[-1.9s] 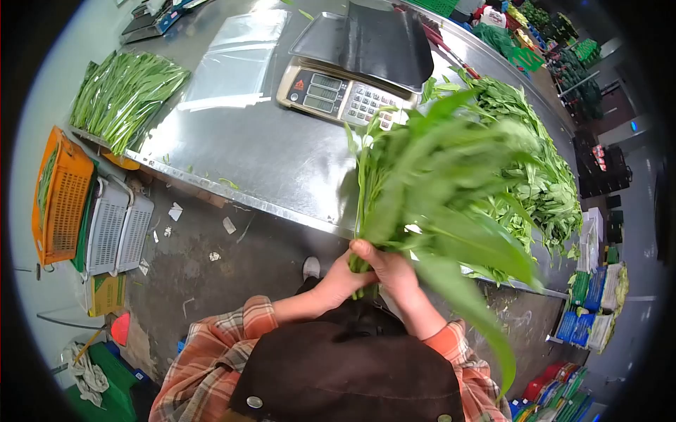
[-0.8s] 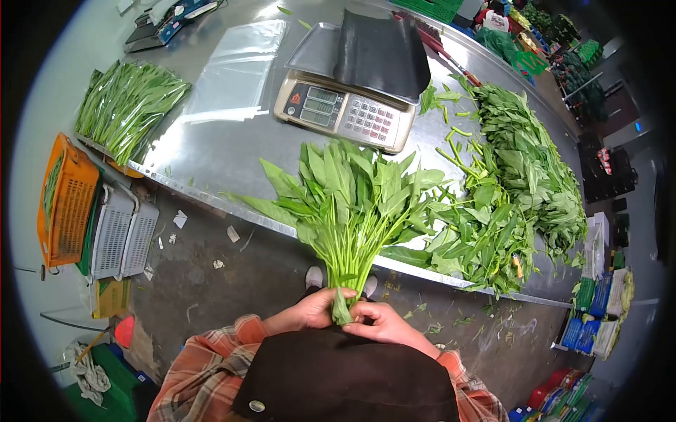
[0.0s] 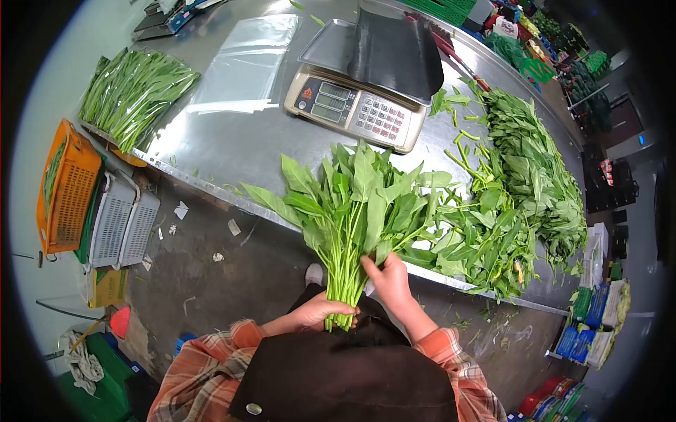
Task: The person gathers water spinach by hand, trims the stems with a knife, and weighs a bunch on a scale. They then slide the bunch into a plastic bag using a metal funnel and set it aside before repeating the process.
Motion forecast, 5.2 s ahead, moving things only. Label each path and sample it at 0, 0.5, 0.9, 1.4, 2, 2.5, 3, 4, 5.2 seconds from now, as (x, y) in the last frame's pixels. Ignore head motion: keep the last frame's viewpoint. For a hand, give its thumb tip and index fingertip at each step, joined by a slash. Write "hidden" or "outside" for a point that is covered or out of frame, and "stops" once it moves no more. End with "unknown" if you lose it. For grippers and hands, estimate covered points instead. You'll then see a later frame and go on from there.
bunch of water spinach: (349, 224) (354, 222) (353, 223) (356, 219) (353, 215) (349, 217) (361, 225) (364, 221) (351, 222)
left hand: (352, 310)/(357, 300) (354, 308)/(361, 301) (346, 307)/(358, 304) (348, 292)/(362, 290) (342, 297)/(355, 297) (348, 297)/(359, 286) (339, 286)/(350, 280) (363, 292)/(369, 290) (365, 293)/(367, 293)
right hand: (363, 261)/(368, 259) (399, 292)/(403, 285) (375, 324)/(375, 310) (450, 316)/(450, 285) (346, 257)/(361, 222) (373, 282)/(384, 253) (370, 281)/(355, 280) (365, 315)/(371, 310) (353, 220)/(359, 215)

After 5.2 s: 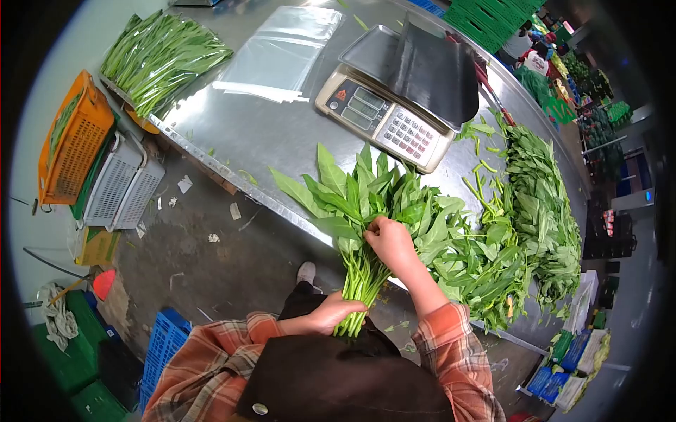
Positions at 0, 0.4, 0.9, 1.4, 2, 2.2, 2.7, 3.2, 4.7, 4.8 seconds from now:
bunch of water spinach: (364, 234) (373, 234) (378, 236) (371, 231) (374, 237) (376, 241) (384, 246) (416, 214) outside outside
left hand: (367, 306)/(368, 306) (366, 306)/(367, 299) (367, 308)/(370, 297) (366, 306)/(369, 296) (365, 302)/(370, 303) (365, 302)/(370, 303) (359, 316)/(369, 323) (383, 309)/(371, 277) (501, 49)/(494, 49) (464, 59)/(451, 56)
right hand: (367, 232)/(373, 228) (420, 252)/(422, 258) (471, 262)/(468, 274) (372, 278)/(378, 277) (450, 298)/(453, 301) (404, 307)/(406, 303) (385, 297)/(364, 289) (368, 268)/(376, 257) (446, 317)/(440, 306) (466, 317)/(457, 307)

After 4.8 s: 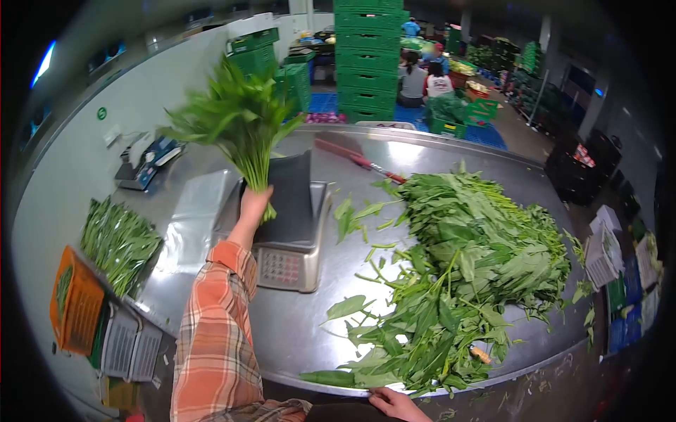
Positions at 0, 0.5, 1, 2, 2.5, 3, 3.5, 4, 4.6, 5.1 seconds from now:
bunch of water spinach: (245, 132) (276, 182) stops
left hand: (273, 187)/(266, 190) (279, 213)/(249, 196) (396, 306)/(387, 289) (527, 232)/(527, 227) (514, 214)/(519, 208) (496, 197)/(493, 195) (545, 292)/(551, 284) (563, 267)/(564, 253) (556, 266)/(557, 254) (566, 299)/(576, 284)
right hand: (372, 403)/(370, 394) (452, 370)/(446, 361) (562, 250)/(560, 229) (565, 237)/(559, 224) (562, 239)/(555, 227) (555, 247)/(550, 234) (557, 258)/(556, 248) (572, 237)/(569, 227) (570, 231)/(569, 218) (573, 248)/(572, 237)

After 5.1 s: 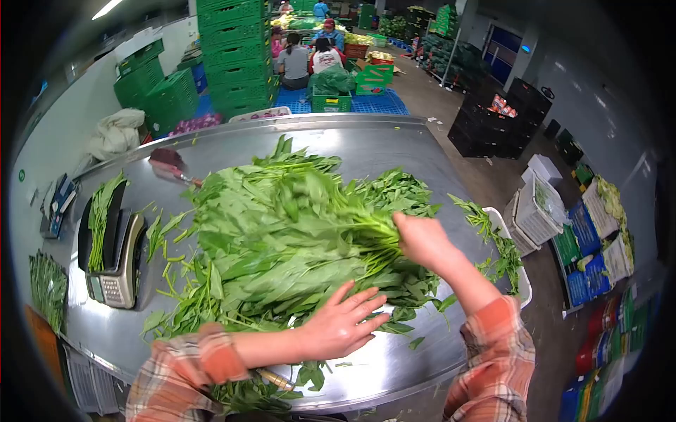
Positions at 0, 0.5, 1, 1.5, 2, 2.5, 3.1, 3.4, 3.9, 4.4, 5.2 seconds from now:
bunch of water spinach: (327, 216) (159, 356) (167, 329) (177, 345) (176, 351) (134, 340) (148, 355) (161, 381) (143, 379) (154, 377) (163, 395)
knife with wooden handle: (266, 375) (266, 375) (260, 374) (221, 359) (210, 344) (220, 382) stops
left hand: (366, 336)/(387, 313) (159, 376)/(178, 357) (177, 340)/(174, 327) (195, 347)/(190, 335) (195, 346)/(190, 336) (131, 324)/(133, 312) (151, 394)/(159, 368) (162, 403)/(172, 393) (150, 420)/(154, 399) outside/(161, 401) outside/(155, 388)
right hand: (406, 239)/(401, 221) (165, 327)/(155, 317) (260, 380)/(271, 375) (225, 372)/(236, 364) (213, 350)/(224, 349) (222, 389)/(232, 371) (135, 346)/(141, 331) (165, 362)/(176, 363) (198, 317)/(205, 311) (167, 324)/(174, 317) (164, 363)/(171, 356)

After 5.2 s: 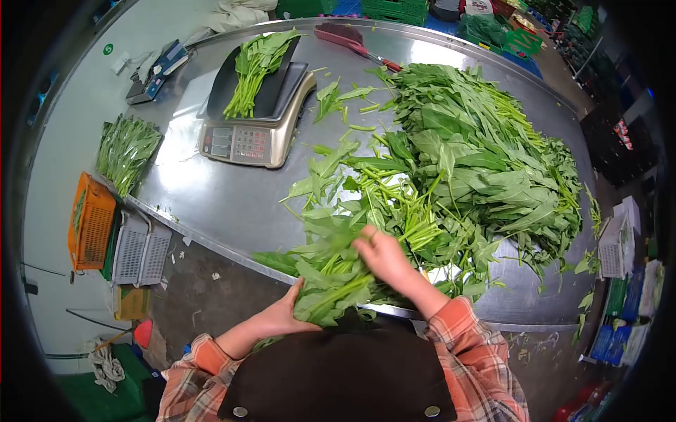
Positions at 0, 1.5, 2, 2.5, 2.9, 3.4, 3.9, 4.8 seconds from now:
bunch of water spinach: (327, 283) (262, 249) (265, 252) (261, 247) (251, 232) (264, 245) (255, 237) (279, 263)
left hand: (321, 328)/(308, 273) (235, 269)/(272, 260) (230, 262)/(264, 270) (222, 251)/(256, 262) (222, 239)/(261, 238) (224, 253)/(257, 238) (215, 254)/(249, 230) (266, 300)/(269, 257)
right hand: (354, 240)/(359, 231) (464, 181)/(456, 173) (419, 197)/(410, 199) (418, 196)/(404, 204) (329, 257)/(319, 245) (376, 226)/(371, 217) (327, 245)/(324, 231) (333, 201)/(330, 191)

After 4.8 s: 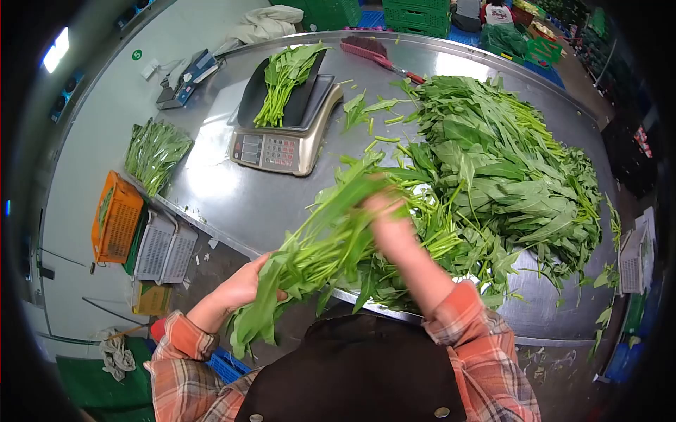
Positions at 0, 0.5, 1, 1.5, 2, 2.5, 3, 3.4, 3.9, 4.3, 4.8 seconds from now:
bunch of water spinach: (301, 262) (293, 267) (300, 281) (315, 285) (327, 296) (298, 329) (236, 247) (289, 230) (270, 238) (277, 238) (285, 234)
left hand: (286, 296)/(292, 256) (280, 310)/(283, 276) (268, 330)/(286, 283) (278, 336)/(292, 293) (291, 347)/(308, 307) (251, 348)/(286, 328) (220, 235)/(236, 246) (232, 262)/(244, 241) (251, 277)/(263, 281) (238, 276)/(258, 279) (221, 257)/(225, 256)
right hand: (354, 205)/(352, 195) (334, 253)/(337, 253) (375, 218)/(378, 218) (356, 222)/(349, 230) (383, 201)/(384, 193) (329, 234)/(331, 222) (249, 313)/(257, 295) (270, 282)/(283, 279) (263, 289)/(266, 287) (282, 291)/(279, 288) (277, 286)/(277, 289)

